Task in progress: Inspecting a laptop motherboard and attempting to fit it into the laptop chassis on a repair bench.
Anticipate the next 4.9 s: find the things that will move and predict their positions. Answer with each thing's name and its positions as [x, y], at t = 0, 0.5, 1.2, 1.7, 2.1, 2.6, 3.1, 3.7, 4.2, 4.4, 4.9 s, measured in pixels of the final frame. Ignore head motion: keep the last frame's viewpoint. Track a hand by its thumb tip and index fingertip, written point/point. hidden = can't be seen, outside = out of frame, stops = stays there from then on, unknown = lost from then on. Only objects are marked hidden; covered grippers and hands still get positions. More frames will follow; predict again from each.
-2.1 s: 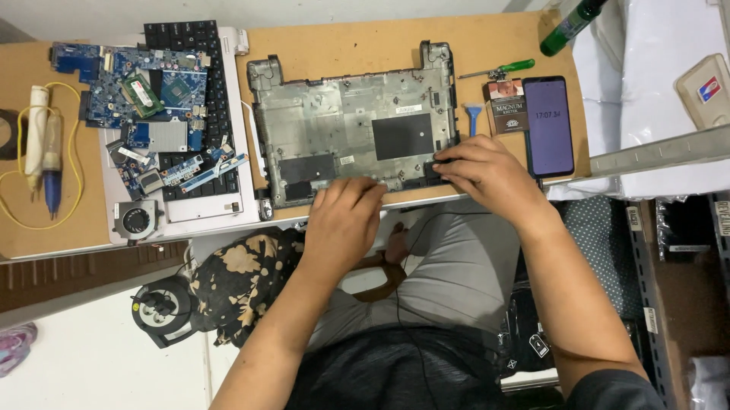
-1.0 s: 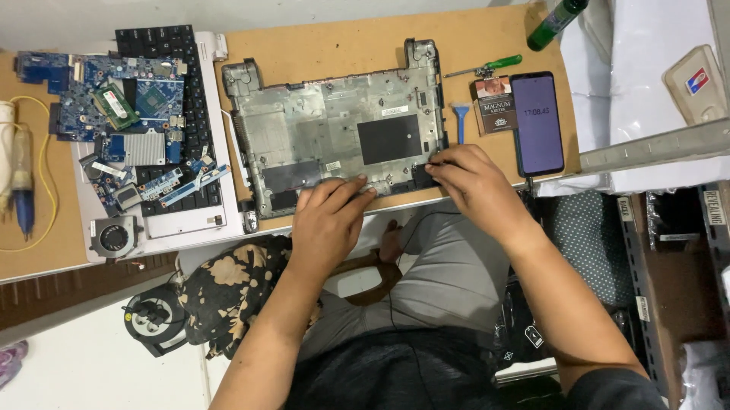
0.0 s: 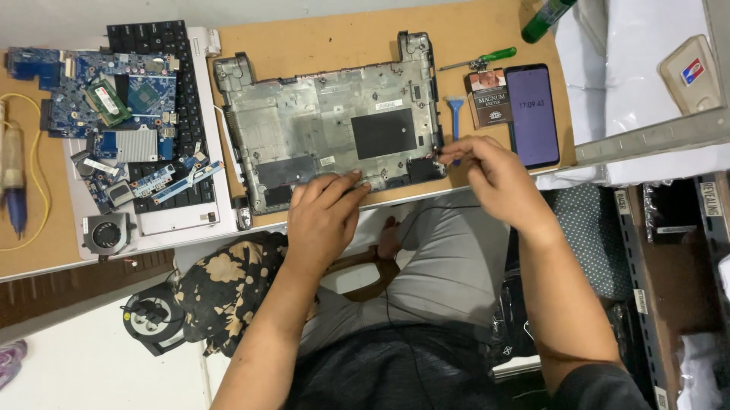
small black speaker: [422, 170] [422, 170] [427, 167] [427, 168] [431, 150] [437, 159] [419, 169] [415, 169] [415, 170] [412, 170] [418, 166]
left hand: [355, 199]/[368, 189] [360, 197]/[370, 187] [414, 179]/[416, 161] [412, 172]/[411, 162] [418, 152]/[418, 144] [414, 170]/[412, 150] [391, 192]/[389, 174] [392, 190]/[391, 177] [387, 191]/[391, 181] [383, 199]/[390, 184] [282, 204]/[270, 177]
right hand: [476, 168]/[446, 151] [459, 166]/[429, 170] [469, 162]/[445, 149] [448, 164]/[437, 160] [440, 167]/[439, 156] [449, 161]/[445, 149] [426, 172]/[422, 160] [426, 171]/[420, 169] [428, 173]/[422, 170] [437, 178]/[422, 174] [431, 174]/[432, 154]

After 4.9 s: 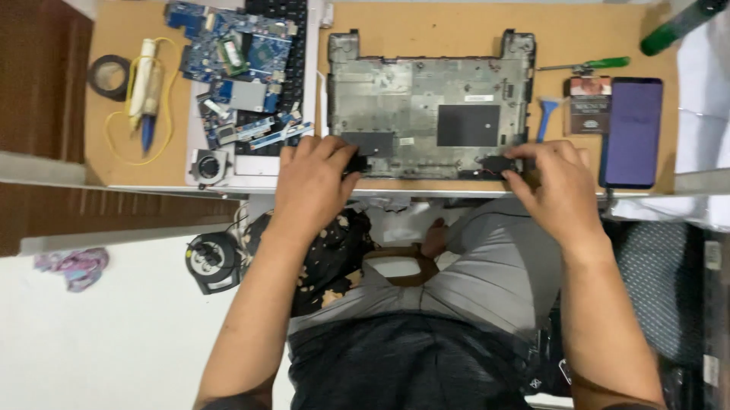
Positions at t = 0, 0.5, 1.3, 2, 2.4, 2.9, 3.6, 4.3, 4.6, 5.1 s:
small black speaker: [496, 164] [448, 174] [381, 166] [358, 163] [353, 164] [356, 162] [351, 162] [358, 161] stops
small black speaker: [357, 164] [348, 146] [317, 220] hidden hidden hidden [348, 203] [501, 172] [513, 165] [498, 167]
left hand: [358, 174]/[353, 147] [339, 152]/[335, 113] [323, 228]/[315, 196] [342, 216]/[359, 173] [343, 220]/[357, 175] [344, 211]/[356, 173] [332, 198]/[333, 179] [492, 166]/[510, 131] [505, 172]/[520, 148] [489, 173]/[496, 152]
right hand: [508, 174]/[513, 154] [455, 182]/[462, 151] [367, 172]/[364, 164] [375, 159]/[364, 161] [367, 159]/[361, 158] [367, 162]/[363, 160] [368, 160]/[365, 163] [509, 184]/[530, 139] [525, 163]/[557, 127] [555, 167]/[555, 149]

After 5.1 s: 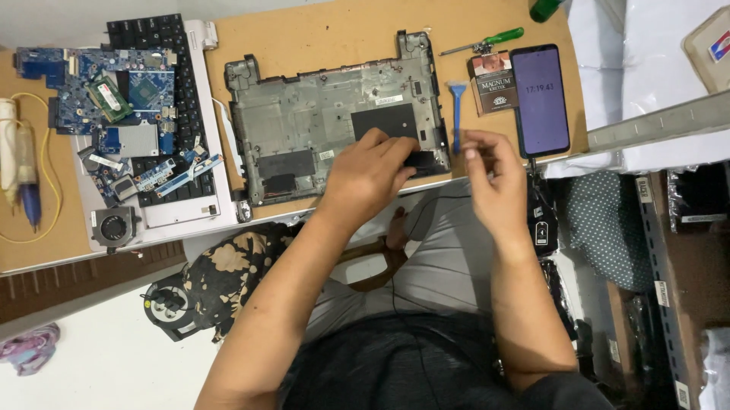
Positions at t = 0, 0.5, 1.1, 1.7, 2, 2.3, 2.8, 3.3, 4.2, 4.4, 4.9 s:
left hand: [412, 170]/[413, 148] [423, 173]/[422, 160] [370, 174]/[374, 165] [366, 187]/[368, 171] [365, 191]/[370, 174] [364, 192]/[370, 175] [397, 179]/[417, 166] [397, 178]/[415, 164] [325, 284]/[334, 259] [321, 280]/[331, 256] [263, 247]/[240, 213]
right hand: [472, 151]/[469, 133] [462, 162]/[450, 157] [439, 162]/[436, 154] [426, 158]/[421, 157] [427, 158]/[424, 158] [427, 160]/[423, 160] [460, 144]/[432, 162] [457, 141]/[430, 157] [453, 156]/[434, 155] [451, 164]/[426, 161] [467, 174]/[462, 159]

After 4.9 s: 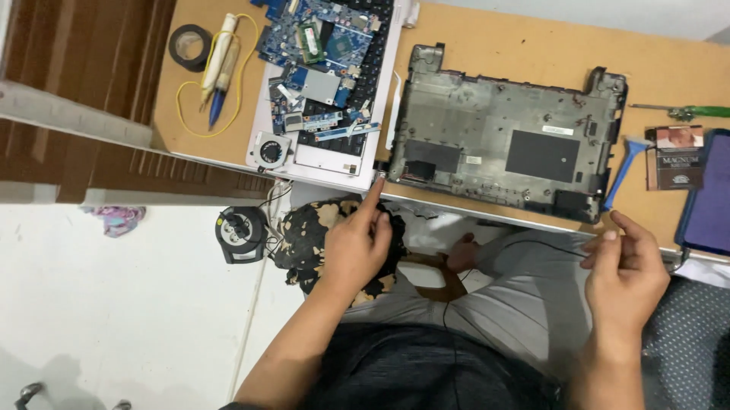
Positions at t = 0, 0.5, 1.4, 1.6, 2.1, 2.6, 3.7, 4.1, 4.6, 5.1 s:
small L-shaped blue circuit board: [294, 122] [294, 122] [294, 122] [294, 122] [294, 122] [297, 126] [313, 133] [446, 215] [495, 241] [498, 241]
left hand: [382, 219]/[378, 180] [391, 185]/[387, 155] [407, 197]/[416, 171] [409, 188]/[413, 169] [387, 196]/[386, 204] [283, 110]/[266, 116] [308, 117]/[293, 84] [444, 191]/[446, 165] [464, 234]/[468, 205] [469, 230]/[473, 206]
right hand: [615, 232]/[615, 215] [598, 219]/[597, 207] [591, 221]/[594, 210] [592, 222]/[596, 209] [581, 278]/[559, 294] [440, 279]/[434, 268] [445, 269]/[434, 262] [482, 262]/[486, 239] [541, 247]/[543, 234] [536, 249]/[546, 238]

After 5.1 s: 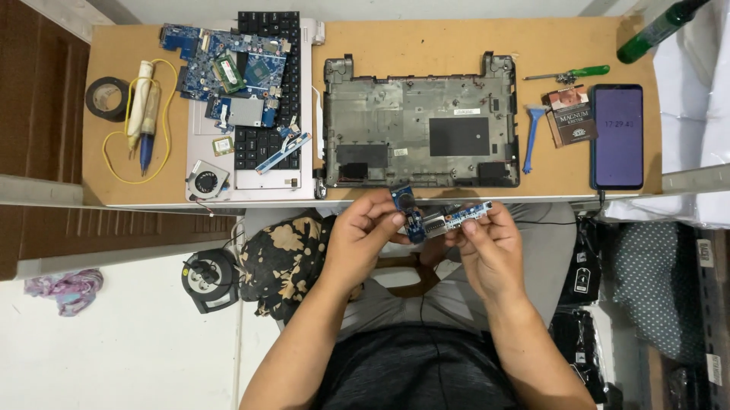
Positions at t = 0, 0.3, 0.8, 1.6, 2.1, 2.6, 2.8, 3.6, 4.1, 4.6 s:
small L-shaped blue circuit board: [433, 223] [438, 212] [445, 234] [450, 229] [439, 234] [439, 233] [439, 234] [434, 232] [426, 234] [426, 233]
green RAM stick: [228, 74] [228, 74] [228, 74] [228, 74] [226, 70] [231, 67] [210, 88] hidden hidden [206, 150]
silver metal heatsink plate: [246, 112] [246, 112] [246, 112] [246, 112] [246, 112] [246, 112] [246, 112] [242, 113] [210, 127] [239, 149]
left hand: [401, 218]/[401, 195] [418, 224]/[426, 213] [403, 229]/[402, 205] [265, 145]/[258, 120] [238, 76]/[210, 83] [231, 83]/[218, 98] [210, 110]/[201, 110] [258, 121]/[223, 103] [219, 145]/[201, 104] [174, 127]/[169, 107]
right hand: [468, 223]/[475, 211] [473, 218]/[478, 201] [481, 232]/[495, 216] [457, 234]/[450, 215] [447, 241]/[440, 221] [446, 239]/[439, 220] [447, 237]/[440, 219] [443, 236]/[436, 218] [436, 237]/[428, 219] [433, 237]/[425, 220]

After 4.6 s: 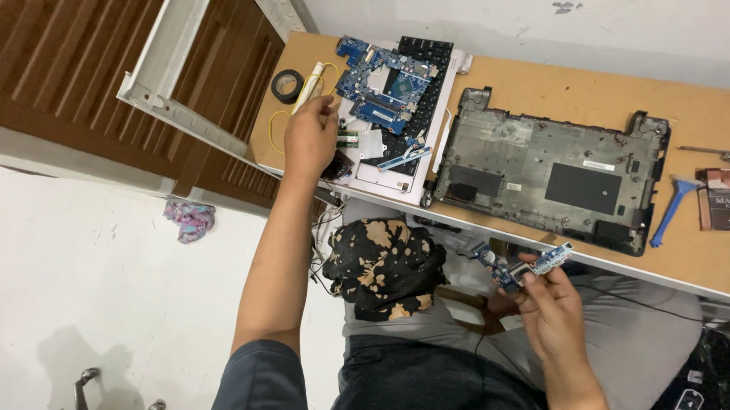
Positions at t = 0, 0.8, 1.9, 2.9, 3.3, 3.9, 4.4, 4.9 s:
small L-shaped blue circuit board: [519, 271] [546, 263] [518, 269] [488, 212] [431, 107] [424, 98] [414, 103] [414, 103]
blue laptop motherboard: [383, 82] [383, 68] [398, 284] [371, 301] [350, 306] [350, 305] [351, 309] [349, 311]
left hand: [331, 116]/[332, 100] [339, 54]/[335, 60] [386, 247]/[389, 238] [369, 264]/[366, 266] [347, 270]/[349, 270] [347, 273]/[349, 273] [345, 277]/[350, 271] [344, 279]/[347, 276]
right hand: [527, 277]/[522, 257] [552, 270]/[549, 249] [525, 277]/[532, 243] [503, 216]/[497, 192] [444, 99]/[450, 87] [436, 91]/[439, 81] [382, 156]/[377, 131] [372, 155]/[385, 122]

